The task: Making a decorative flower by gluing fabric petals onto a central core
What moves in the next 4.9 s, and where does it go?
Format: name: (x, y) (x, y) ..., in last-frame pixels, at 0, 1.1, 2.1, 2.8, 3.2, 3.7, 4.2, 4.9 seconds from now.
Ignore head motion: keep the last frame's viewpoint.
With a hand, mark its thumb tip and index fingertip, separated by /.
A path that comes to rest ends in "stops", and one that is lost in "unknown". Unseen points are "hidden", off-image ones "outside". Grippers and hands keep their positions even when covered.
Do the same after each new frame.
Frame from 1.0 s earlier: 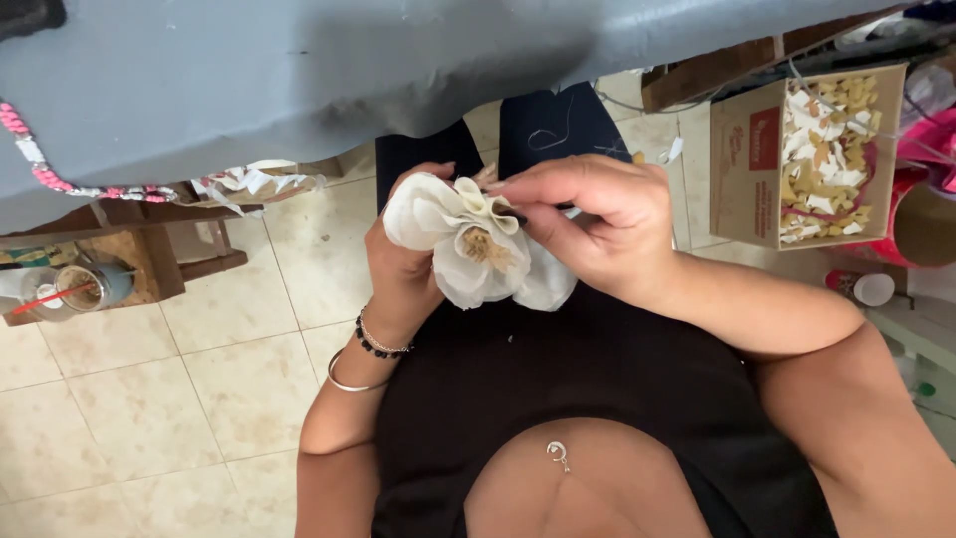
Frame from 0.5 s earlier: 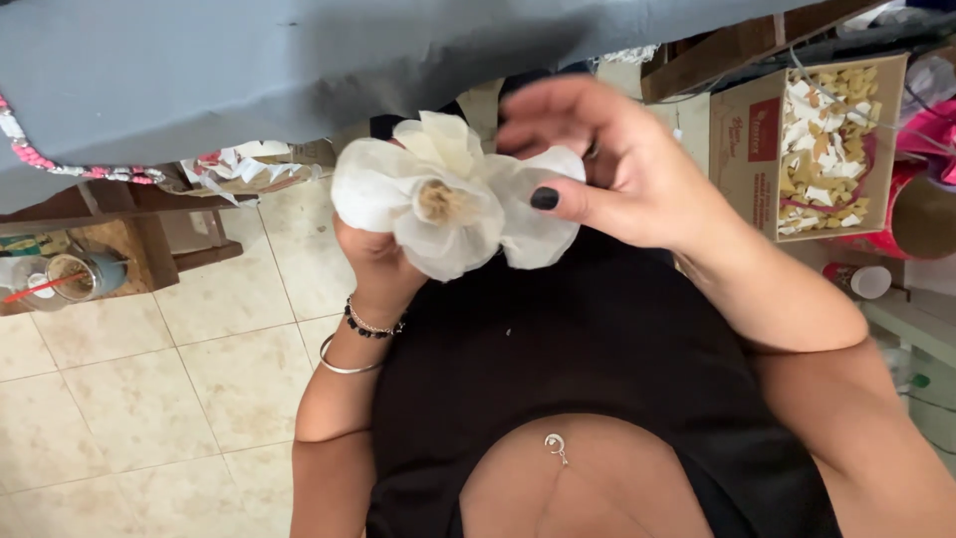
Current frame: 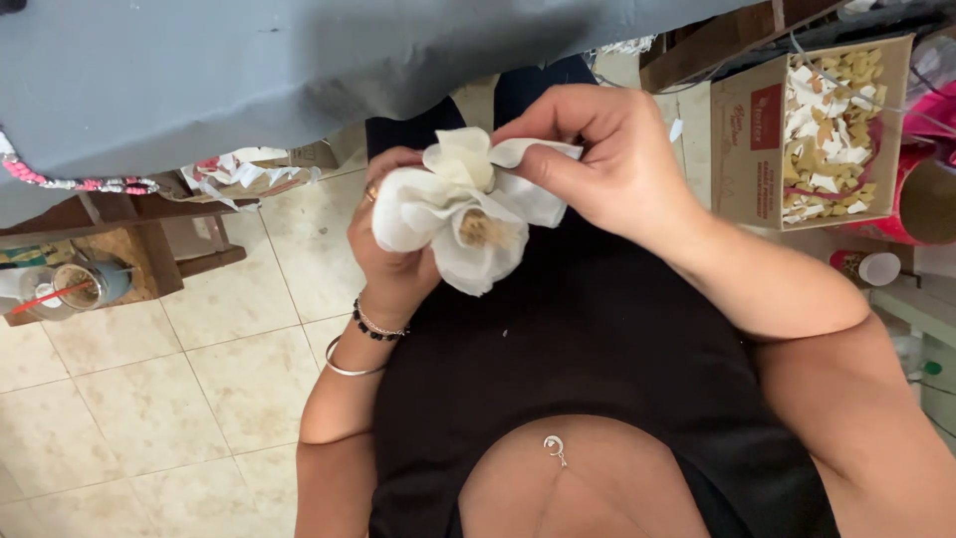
white fabric flower with burlap center on a stick: (466, 212) (398, 112) (423, 116) (451, 137) outside outside (449, 66) (445, 77)
left hand: (455, 213)/(435, 188) (422, 156)/(425, 183) (416, 153)/(413, 188) (412, 162)/(417, 161) outside/(279, 53) (411, 101)/(396, 141) (425, 140)/(429, 158) (453, 154)/(420, 143)
right hand: (506, 156)/(495, 146) (469, 188)/(466, 88) (486, 134)/(487, 110) (463, 129)/(466, 82) outside (446, 91)/outside (440, 162)/outside (426, 128)/(413, 69)

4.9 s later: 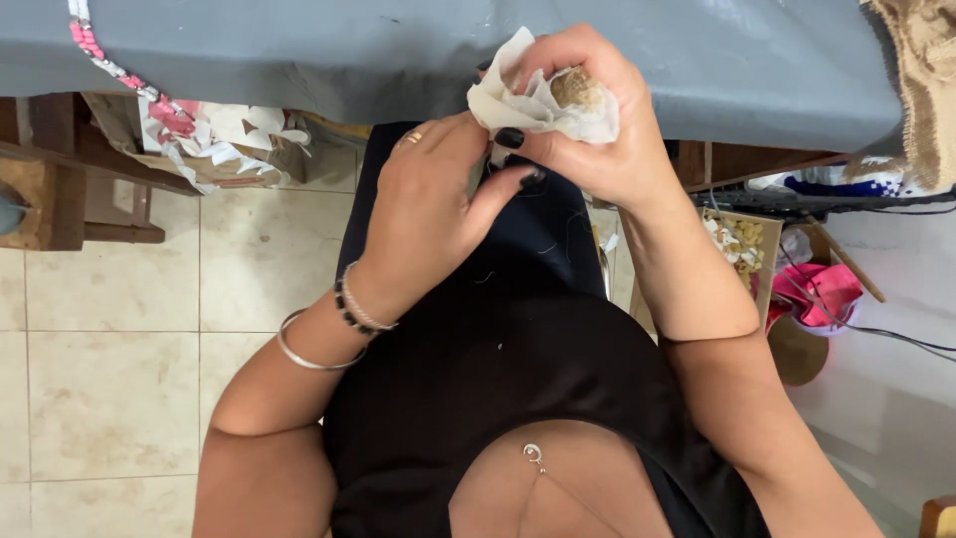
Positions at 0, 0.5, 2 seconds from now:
white fabric flower with burlap center on a stick: (544, 102) (538, 134) (423, 188)
left hand: (521, 163)/(498, 147) (491, 156)/(499, 150) (428, 216)/(425, 188)
right hand: (516, 133)/(529, 86) (508, 176)/(517, 121) (519, 209)/(522, 189)

